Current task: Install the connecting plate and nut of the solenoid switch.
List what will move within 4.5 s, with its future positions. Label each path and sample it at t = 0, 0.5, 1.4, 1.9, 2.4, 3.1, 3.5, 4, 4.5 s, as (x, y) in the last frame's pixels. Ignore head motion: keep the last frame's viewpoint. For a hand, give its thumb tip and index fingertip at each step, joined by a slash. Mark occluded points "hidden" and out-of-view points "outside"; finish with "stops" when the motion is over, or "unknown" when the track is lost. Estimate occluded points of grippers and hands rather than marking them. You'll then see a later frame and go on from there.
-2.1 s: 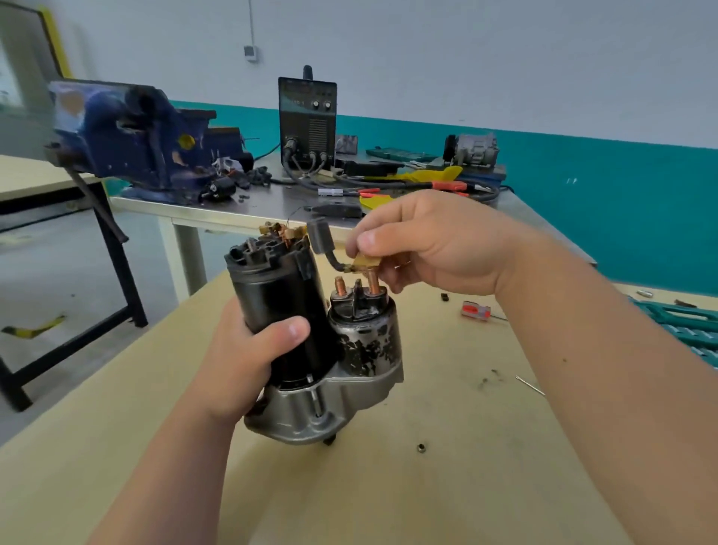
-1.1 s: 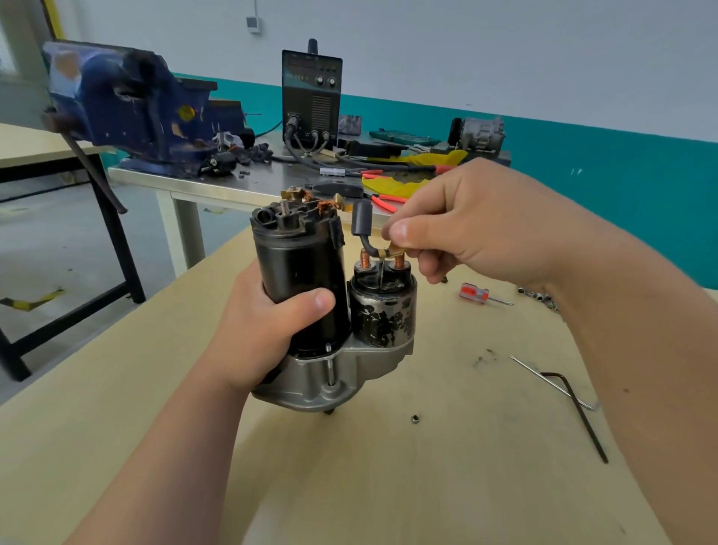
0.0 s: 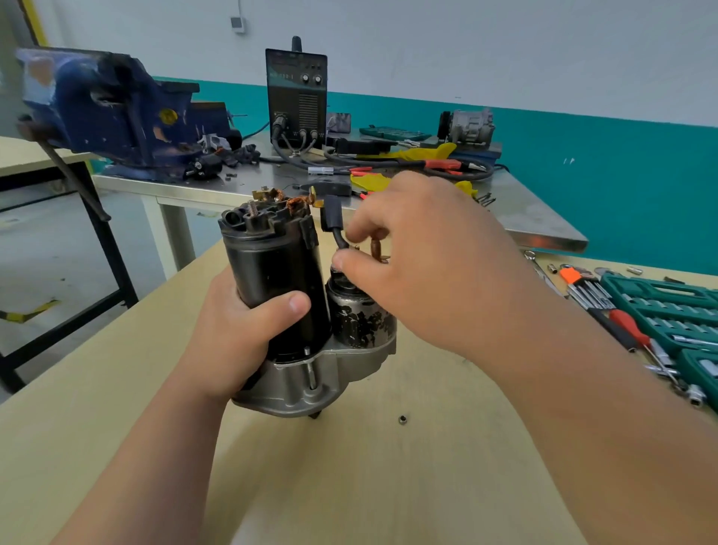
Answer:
starter motor with solenoid: (305, 315) (305, 317) (254, 314) (274, 317) (281, 317) (286, 314) (371, 323) (515, 324) (536, 326)
brass connecting plate with black lead: (350, 249) (355, 268) (287, 252) (321, 266) (331, 270) (338, 268) (446, 283) (596, 285) (621, 294)
small silver nut: hidden hidden hidden (367, 229) (337, 245) hidden hidden (609, 266) (613, 273)
left hand: (306, 294)/(309, 265) (300, 294)/(307, 264) (234, 287)/(254, 248) (263, 292)/(279, 256) (269, 293)/(285, 262) (280, 290)/(293, 258) (378, 300)/(374, 257) (534, 301)/(513, 267) (551, 312)/(540, 278)
right hand: (329, 234)/(336, 233) (364, 270)/(369, 272) (372, 355)/(373, 352) (367, 234)/(354, 223) (335, 236)/(320, 243) (319, 237)/(348, 249) (427, 260)/(428, 271) (607, 252)/(578, 257) (598, 237)/(575, 264)

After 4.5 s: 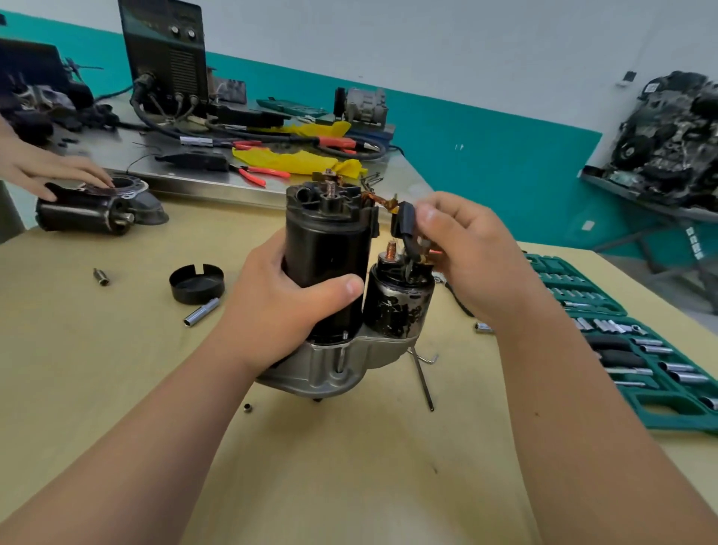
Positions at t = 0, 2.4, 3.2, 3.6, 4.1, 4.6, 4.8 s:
starter motor with solenoid: (348, 297) (328, 286) (342, 293) (344, 288) (336, 285) (328, 286) (329, 284)
brass connecting plate with black lead: (418, 260) (380, 240) (406, 261) (408, 256) (401, 247) (389, 243) (394, 244)
small silver nut: (425, 242) (393, 231) (422, 248) (422, 245) (413, 232) (401, 229) (405, 231)
chrome deep socket: (494, 312) (494, 312) (494, 312) (491, 310) (487, 308) (518, 281) (531, 270)
red-handled screwdriver: (477, 290) (477, 290) (477, 290) (477, 290) (479, 271) (525, 281) (505, 300)
left hand: (359, 281)/(353, 248) (314, 269)/(314, 247) (349, 279)/(353, 253) (345, 280)/(359, 248) (337, 272)/(354, 242) (330, 268)/(341, 245) (332, 268)/(341, 245)
right hand: (411, 207)/(396, 235) (472, 306)/(485, 286) (504, 350)/(494, 344) (490, 310)/(487, 300) (477, 300)/(477, 299) (512, 296)/(533, 287) (522, 277)/(518, 261)

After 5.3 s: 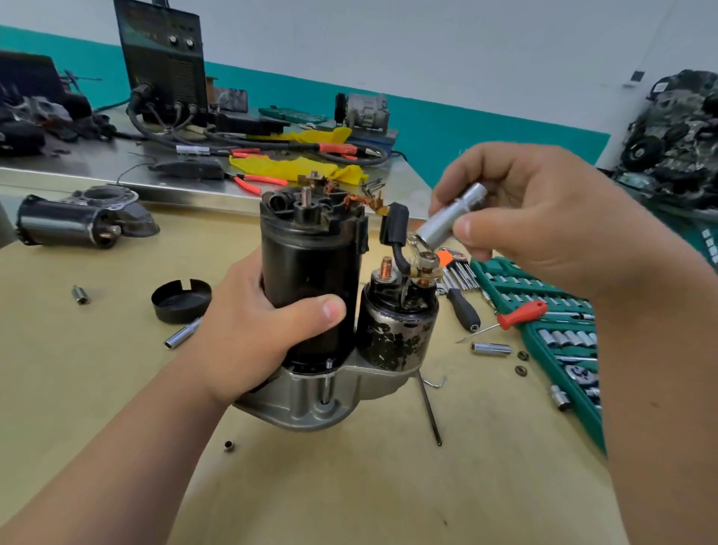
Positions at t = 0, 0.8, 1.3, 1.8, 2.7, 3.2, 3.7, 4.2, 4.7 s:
starter motor with solenoid: (339, 315) (318, 305) (315, 304) (319, 305) (323, 315) (326, 313) (284, 317) (304, 320) (308, 318)
brass connecting plate with black lead: (414, 279) (388, 254) (384, 251) (394, 260) (402, 270) (350, 280) (252, 301) (297, 301) (314, 291)
chrome deep socket: (450, 217) (396, 200) (400, 212) (411, 219) (417, 226) (370, 236) (261, 246) (310, 251) (329, 242)
black-handled socket driver: (463, 309) (463, 309) (463, 309) (463, 309) (463, 309) (457, 302) (451, 296) (504, 171) (373, 19)
left hand: (340, 302)/(344, 268) (316, 288)/(317, 267) (318, 283)/(323, 263) (323, 287)/(323, 263) (328, 310)/(325, 258) (306, 250)/(298, 203) (279, 291)/(281, 276) (291, 269)/(306, 225) (298, 243)/(316, 212)
right hand: (454, 232)/(432, 208) (374, 203)/(375, 196) (403, 216)/(374, 217) (390, 203)/(389, 214) (435, 222)/(407, 239) (371, 224)/(326, 230) (454, 309)/(460, 307) (523, 106)/(513, 119) outside

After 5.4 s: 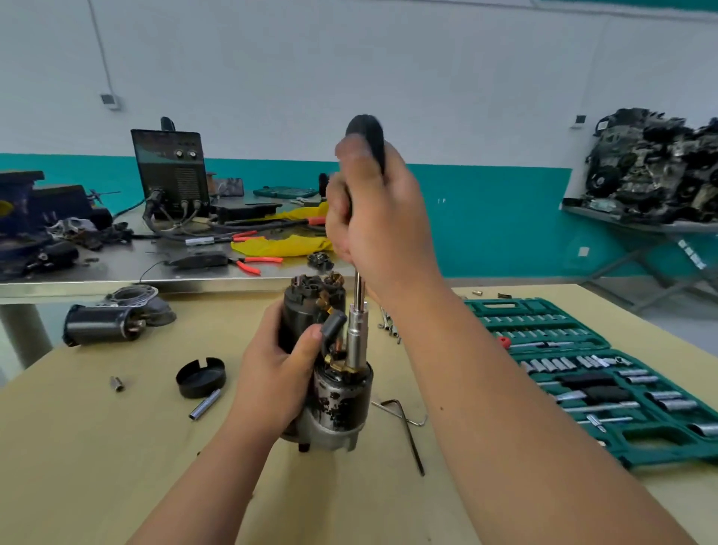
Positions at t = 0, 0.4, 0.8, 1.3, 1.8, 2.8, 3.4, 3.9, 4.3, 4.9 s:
starter motor with solenoid: (324, 365) (332, 350) (328, 354) (331, 354) (326, 353) stops
chrome deep socket: (357, 338) (383, 366) (380, 375) (379, 375) (371, 374) stops
black-handled socket driver: (362, 197) (435, 297) (461, 349) (453, 338) (447, 334) (452, 338) (446, 333) (448, 339) stops
left hand: (312, 329)/(313, 298) (341, 351)/(324, 298) (346, 349)/(330, 294) (347, 348)/(330, 293) (339, 349)/(323, 295) stops
right hand: (348, 139)/(342, 169) (438, 272)/(423, 276) (466, 330)/(472, 340) (455, 308)/(461, 329) (446, 320)/(449, 306) (457, 321)/(461, 301) (452, 310)/(451, 298) (452, 305)/(457, 313) (453, 323)/(458, 294) (452, 314)/(456, 301)

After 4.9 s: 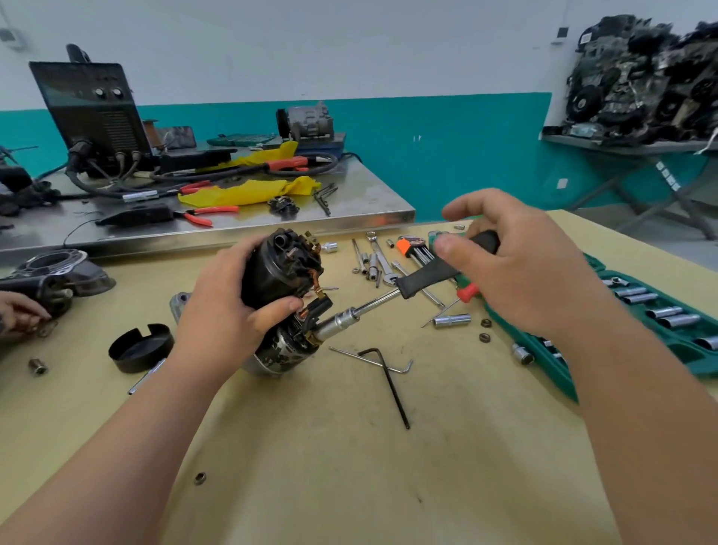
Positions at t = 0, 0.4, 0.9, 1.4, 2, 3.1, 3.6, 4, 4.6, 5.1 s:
ratchet wrench with green-black grip: (583, 329) (583, 329) (583, 329) (583, 329) (587, 328) (682, 384) outside (706, 384) (717, 378) hidden
right hand: (433, 234)/(438, 217) (427, 228)/(439, 235) (574, 316)/(558, 319) (556, 315)/(550, 316) (545, 322)/(547, 315) (542, 230)/(491, 251) (534, 228)/(484, 226) (504, 219)/(474, 237) (556, 292)/(473, 270) (477, 186)/(523, 294)

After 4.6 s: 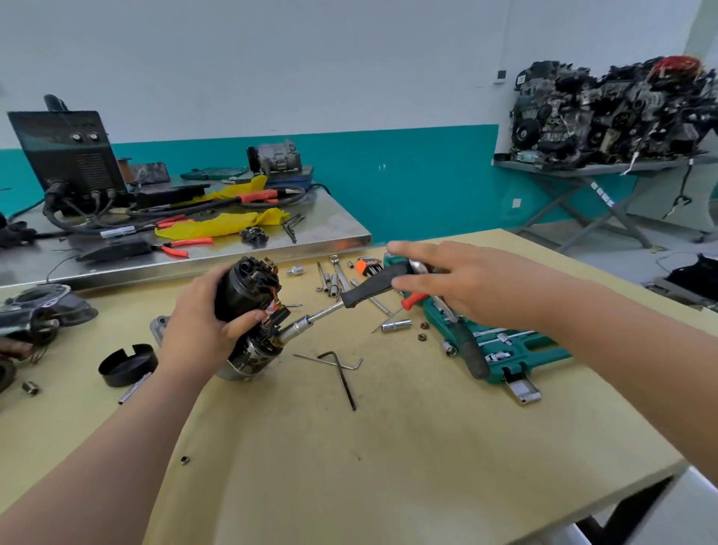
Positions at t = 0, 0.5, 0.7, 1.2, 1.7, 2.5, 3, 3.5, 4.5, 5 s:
chrome deep socket: (295, 328) (290, 329) (293, 324) (295, 325) (284, 329) (287, 331) (287, 332) (287, 333) (285, 333) (286, 340)
black-handled socket driver: (370, 287) (362, 284) (359, 264) (364, 282) (352, 289) (355, 287) (358, 295) stops
ratchet wrench with green-black grip: (454, 320) (378, 196) (410, 247) (449, 318) (441, 310) (422, 310) (382, 236) (374, 218) (447, 335) (420, 289)
right hand: (453, 293)/(390, 280) (379, 222)/(417, 294) (380, 258)/(410, 281) (391, 258)/(385, 237) (426, 293)/(355, 259) (373, 286)/(358, 272) (359, 290)/(355, 267) (354, 272)/(350, 254) (370, 290)/(364, 278) (361, 264)/(368, 272)

